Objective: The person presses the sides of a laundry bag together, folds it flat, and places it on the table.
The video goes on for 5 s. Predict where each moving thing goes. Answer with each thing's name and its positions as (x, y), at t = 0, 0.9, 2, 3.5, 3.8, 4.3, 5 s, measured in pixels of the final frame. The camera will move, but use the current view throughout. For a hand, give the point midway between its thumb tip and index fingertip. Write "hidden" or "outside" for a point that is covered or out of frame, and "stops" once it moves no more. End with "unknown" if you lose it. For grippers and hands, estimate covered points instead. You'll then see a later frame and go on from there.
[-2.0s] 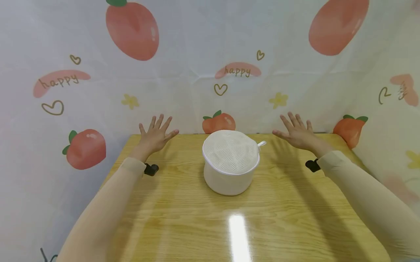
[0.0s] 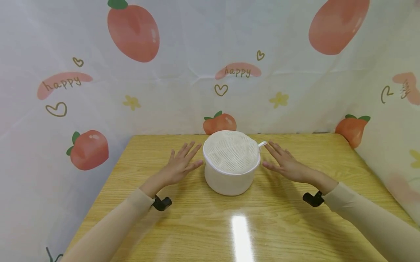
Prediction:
white mesh laundry bag: (230, 162) (230, 162) (230, 162) (229, 166) (229, 167) (230, 170) (231, 172)
left hand: (199, 153) (189, 140) (194, 143) (208, 158) (208, 159) (209, 166) (211, 165)
right hand: (264, 154) (268, 149) (264, 144) (248, 154) (248, 156) (245, 158) (244, 146)

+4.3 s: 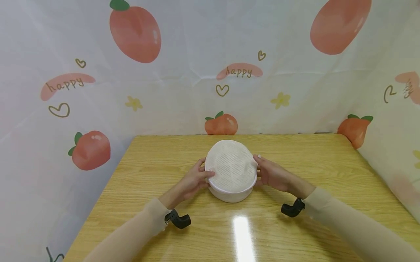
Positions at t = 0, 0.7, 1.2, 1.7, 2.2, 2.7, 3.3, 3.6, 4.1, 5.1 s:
white mesh laundry bag: (231, 170) (232, 172) (231, 172) (231, 173) (230, 173) (230, 174) (226, 174) (224, 175) stops
right hand: (247, 158) (246, 146) (244, 150) (241, 147) (237, 155) (238, 157) (236, 160) (235, 164) (237, 158) (236, 164)

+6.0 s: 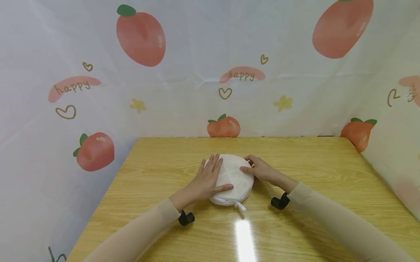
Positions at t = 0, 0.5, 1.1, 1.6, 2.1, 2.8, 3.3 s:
left hand: (225, 173) (225, 176) (224, 180) (225, 182) (226, 180) (243, 207) (244, 210)
right hand: (239, 166) (234, 172) (231, 180) (231, 181) (235, 174) (214, 166) (214, 171)

